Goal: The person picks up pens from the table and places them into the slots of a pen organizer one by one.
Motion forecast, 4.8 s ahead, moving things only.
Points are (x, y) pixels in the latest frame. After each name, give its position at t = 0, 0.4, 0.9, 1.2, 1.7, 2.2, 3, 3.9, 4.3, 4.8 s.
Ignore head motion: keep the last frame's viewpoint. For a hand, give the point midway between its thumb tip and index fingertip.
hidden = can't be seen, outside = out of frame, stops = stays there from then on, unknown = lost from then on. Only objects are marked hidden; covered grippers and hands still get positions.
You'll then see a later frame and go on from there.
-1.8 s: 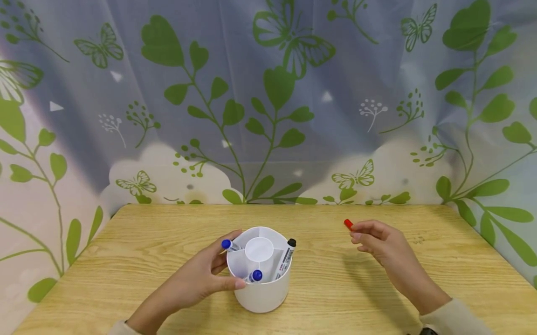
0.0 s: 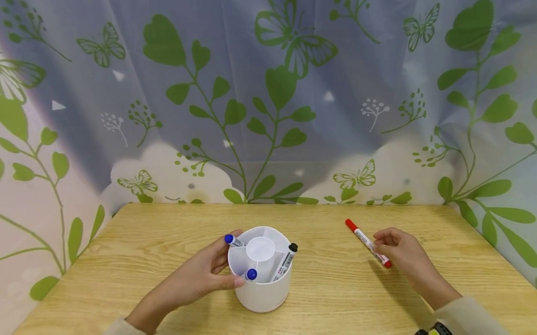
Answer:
red-capped white marker: (368, 243) (366, 244) (363, 244) (362, 241) (359, 237) (356, 235) (343, 233) (329, 226) (321, 226) (311, 230)
right hand: (368, 238) (367, 242) (367, 248) (367, 246) (367, 235) (364, 223) (352, 210) (342, 201) (336, 202) (325, 204)

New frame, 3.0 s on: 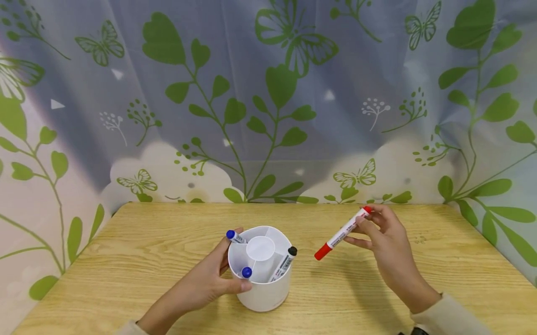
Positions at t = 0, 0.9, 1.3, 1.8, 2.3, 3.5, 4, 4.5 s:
red-capped white marker: (344, 233) (330, 225) (322, 225) (312, 229) (303, 234) (287, 257) (285, 261) (283, 264)
left hand: (250, 249) (244, 247) (241, 247) (237, 246) (236, 245) (247, 249) stops
right hand: (352, 210) (343, 201) (337, 202) (326, 204) (317, 209) (295, 235) (289, 239) (286, 245)

